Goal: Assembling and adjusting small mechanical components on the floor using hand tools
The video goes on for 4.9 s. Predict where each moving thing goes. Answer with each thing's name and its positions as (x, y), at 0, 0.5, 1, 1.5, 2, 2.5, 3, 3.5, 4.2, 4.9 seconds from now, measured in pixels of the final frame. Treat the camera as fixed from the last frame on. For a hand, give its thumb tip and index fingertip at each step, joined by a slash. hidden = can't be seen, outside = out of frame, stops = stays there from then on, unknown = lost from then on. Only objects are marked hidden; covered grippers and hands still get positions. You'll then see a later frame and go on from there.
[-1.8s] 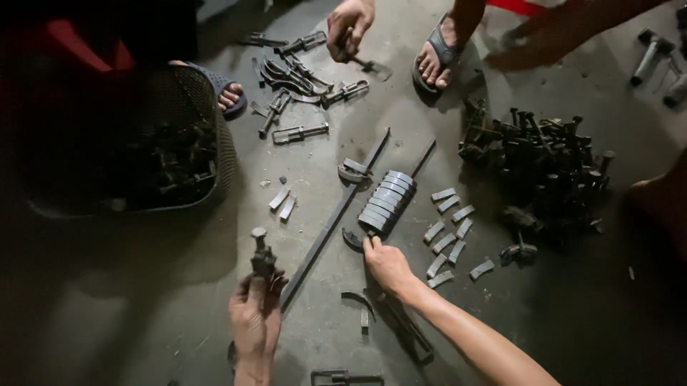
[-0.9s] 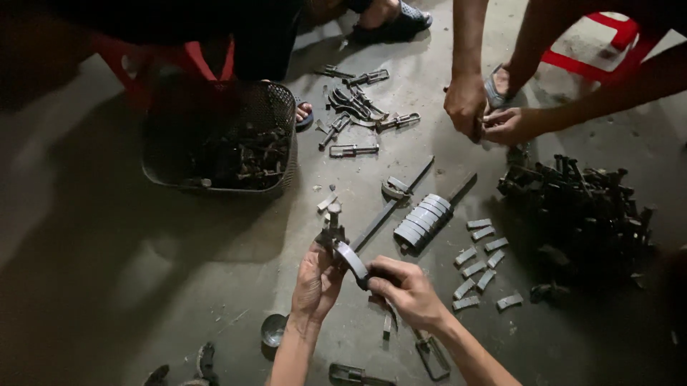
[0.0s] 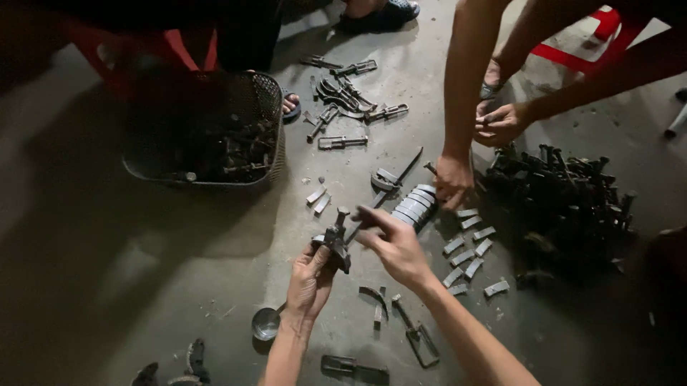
short bolt clamp with U-frame: (336, 234) (342, 250) (329, 245) (337, 248) (334, 235) (340, 242) (363, 253) (360, 248) (320, 245) (336, 237)
curved brake shoe: (335, 250) (337, 260) (332, 258) (335, 258) (332, 250) (328, 247) (343, 254) (342, 254) (316, 258) (332, 250)
small grey lining pad: (456, 289) (456, 289) (447, 275) (435, 255) (417, 227) (352, 259) (339, 248) (337, 246) hidden hidden
curved metal backing strip: (376, 296) (376, 296) (376, 296) (376, 296) (376, 296) (376, 296) (376, 296) (376, 296) (365, 280) (348, 252)
left hand: (326, 250)/(333, 241) (320, 248)/(338, 242) (311, 247)/(319, 241) (315, 247)/(327, 240) (311, 243)/(321, 234) (318, 249)/(328, 235) (336, 260)/(341, 242) (339, 253)/(345, 242) (302, 247)/(311, 239) (313, 242)/(323, 234)
right hand: (354, 237)/(350, 210) (343, 246)/(340, 233) (413, 250)/(408, 207) (449, 289)/(431, 270) (431, 249)/(434, 238) (358, 277)/(363, 257) (362, 277)/(363, 258) (364, 270)/(370, 237) (387, 296)/(392, 297) (349, 268)/(351, 252)

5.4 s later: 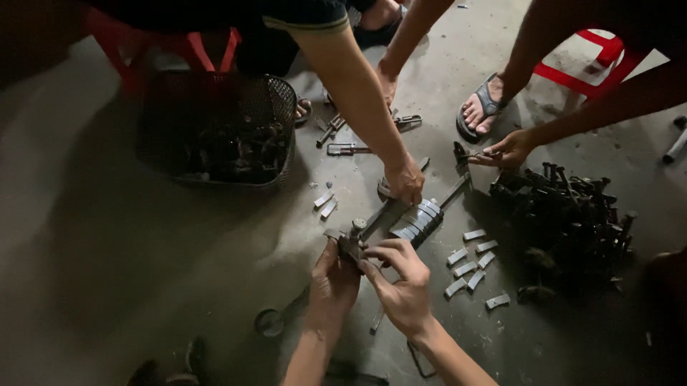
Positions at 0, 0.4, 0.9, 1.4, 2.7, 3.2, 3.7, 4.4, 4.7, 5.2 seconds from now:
short bolt clamp with U-frame: (353, 239) (361, 244) (366, 248) (373, 250) (367, 253) (371, 267) (372, 272) (381, 261) (385, 240) (349, 264)
curved brake shoe: (348, 251) (356, 257) (362, 263) (363, 263) (340, 243) (343, 255) (350, 258) (369, 251) (357, 230) (361, 260)
curved metal backing strip: (341, 239) (339, 237) (342, 239) (348, 241) (343, 237) (348, 250) (355, 253) (373, 239) (368, 241) (366, 275)
long bolt clamp with open U-frame: (420, 358) (420, 358) (420, 358) (420, 358) (420, 358) (420, 358) (420, 358) (420, 358) (420, 358) (417, 330)
left hand: (331, 243)/(342, 240) (337, 246)/(349, 241) (340, 249)/(350, 246) (347, 250)/(355, 241) (357, 253)/(355, 247) (362, 262)/(360, 258) (367, 266)/(365, 263) (367, 272)/(373, 235) (374, 252)/(361, 222) (362, 272)/(357, 247)
right hand: (362, 264)/(364, 250) (373, 252)/(377, 226) (363, 244)/(365, 233) (362, 251)/(370, 241) (381, 255)/(383, 253) (381, 275)/(387, 278) (384, 269)/(394, 288) (397, 270)/(396, 276) (396, 258)/(392, 263) (427, 351)/(433, 349)

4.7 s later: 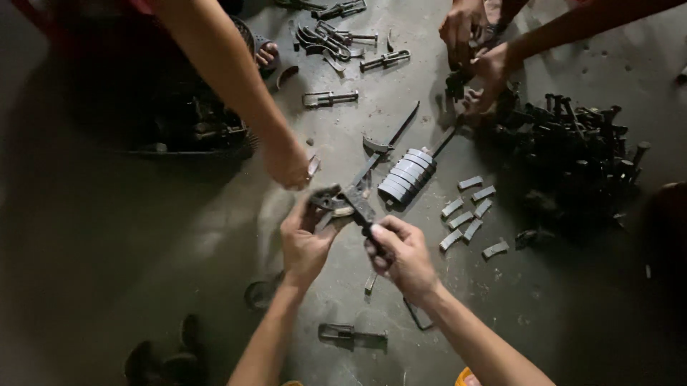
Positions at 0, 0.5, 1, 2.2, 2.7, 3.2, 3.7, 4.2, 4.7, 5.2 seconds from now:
short bolt clamp with U-frame: (361, 209) (327, 236) (322, 264) (335, 245) (356, 217) (343, 228) (310, 233) (341, 266) (338, 236) (350, 229)
curved brake shoe: (330, 200) (340, 231) (341, 244) (329, 216) (329, 214) (322, 216) (312, 239) (345, 277) (344, 253) (352, 233)
curved metal backing strip: (343, 211) (346, 245) (341, 280) (331, 219) (340, 220) (325, 223) hidden hidden hidden hidden
long bolt clamp with open U-frame: (416, 312) (408, 292) (438, 273) (401, 288) (392, 296) stops
left hand: (350, 222)/(333, 191) (342, 243)/(333, 217) (346, 261)/(337, 242) (335, 228)/(334, 222) (336, 241)/(317, 197) (338, 231)/(328, 192) (329, 241)/(318, 229) (338, 287)/(352, 272) (365, 252)/(349, 241) (356, 232)/(362, 221)
right hand: (374, 228)/(370, 233) (419, 311)/(424, 308) (421, 254)/(400, 229) (409, 301)/(417, 291) (368, 233)/(362, 238) (363, 240)/(348, 251) (361, 267)/(357, 259) (359, 309)/(346, 301) (340, 270)/(333, 263) (349, 237)/(342, 229)

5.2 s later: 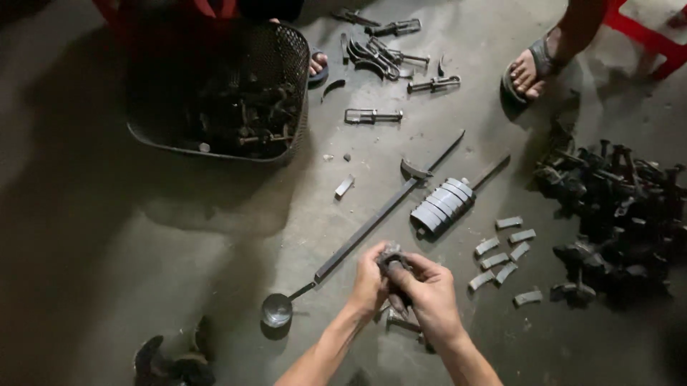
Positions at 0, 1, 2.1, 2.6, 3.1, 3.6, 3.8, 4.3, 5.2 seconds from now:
short bolt clamp with U-frame: (392, 263) (407, 256) (176, 130) hidden hidden hidden hidden hidden hidden
curved brake shoe: (394, 267) (404, 241) hidden hidden hidden hidden hidden hidden hidden
long bolt clamp with U-frame: (372, 116) (372, 116) (372, 116) (372, 116) (372, 116) (371, 117) (454, 102) (432, 249) (360, 221)
left hand: (395, 265)/(402, 255) (375, 267)/(381, 256) (184, 136)/(169, 149) (233, 202)/(215, 179) (366, 314)/(372, 289) (370, 312)/(373, 290) (371, 308)/(376, 285) (405, 258)/(419, 262) (343, 256)/(347, 245)
right hand: (393, 272)/(386, 263) (424, 270)/(410, 273) (349, 347)/(351, 339) (354, 366)/(353, 362) (424, 207)/(425, 193) (382, 131)/(388, 131) (447, 99)/(443, 98) (424, 216)/(420, 210) (431, 243)/(436, 240)

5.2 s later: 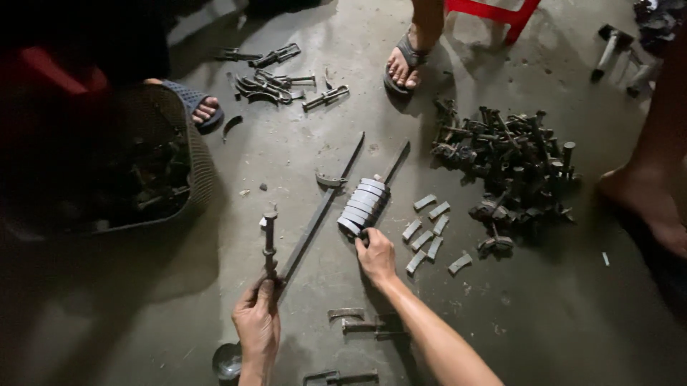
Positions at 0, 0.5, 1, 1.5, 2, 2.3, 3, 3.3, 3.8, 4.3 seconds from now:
long bolt clamp with U-frame: (269, 247) (231, 242) (289, 249) (286, 261) (282, 257) (289, 263) (283, 262) (279, 269) (296, 297) (303, 299)
curved brake shoe: (351, 227) (296, 264) (282, 262) (288, 264) (281, 273) (282, 275) (278, 271) (288, 276) (290, 281) (292, 282)
small grey lining pad: (459, 263) (459, 263) (459, 263) (459, 263) (458, 258) (458, 255) (457, 249) (350, 266) (290, 278) (288, 280)
left hand: (266, 285)/(270, 273) (249, 269)/(249, 242) (279, 273)/(267, 248) (271, 268)/(278, 259) (260, 275)/(267, 262) (265, 275)/(272, 262) (263, 280)/(266, 265) (259, 285)/(271, 266) (277, 298)/(284, 273) (290, 290)/(290, 275)
right hand: (358, 240)/(362, 235) (309, 291)/(312, 279) (300, 247)/(290, 227) (267, 260)/(267, 240) (444, 257)/(421, 225) (452, 265)/(435, 250) (467, 266)/(449, 251) (371, 274)/(376, 274) (312, 306)/(315, 280) (305, 305)/(301, 290)

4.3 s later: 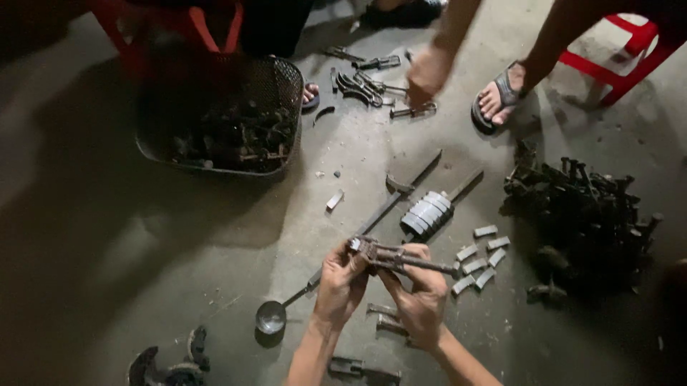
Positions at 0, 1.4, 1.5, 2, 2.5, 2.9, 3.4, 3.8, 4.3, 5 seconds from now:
long bolt clamp with U-frame: (399, 258) (362, 224) (365, 224) (378, 233) (373, 228) (382, 224) (388, 236) (375, 242) (380, 260) (382, 265)
curved brake shoe: (362, 253) (351, 245) (352, 244) (358, 248) (365, 248) (368, 246) (362, 248) (339, 233) (351, 247) (362, 247)
curved metal backing strip: (382, 311) (373, 246) (367, 247) (349, 235) (350, 230) (355, 231) (355, 233) (345, 227) (363, 242) (369, 245)
left hand: (365, 257)/(367, 244) (333, 237)/(343, 232) (333, 238)/(344, 231) (346, 241)/(352, 236) (345, 236)/(354, 230) (349, 235)/(356, 229) (355, 238)/(359, 232) (358, 239)/(356, 231) (372, 254)/(370, 243) (363, 259)/(370, 237)
right hand: (376, 274)/(378, 259) (383, 265)/(385, 252) (377, 265)/(381, 254) (374, 253)/(376, 229) (360, 228)/(368, 213) (376, 226)/(386, 210) (385, 236)/(401, 226) (400, 241)/(400, 242) (398, 262)/(411, 286) (395, 279)/(401, 292)

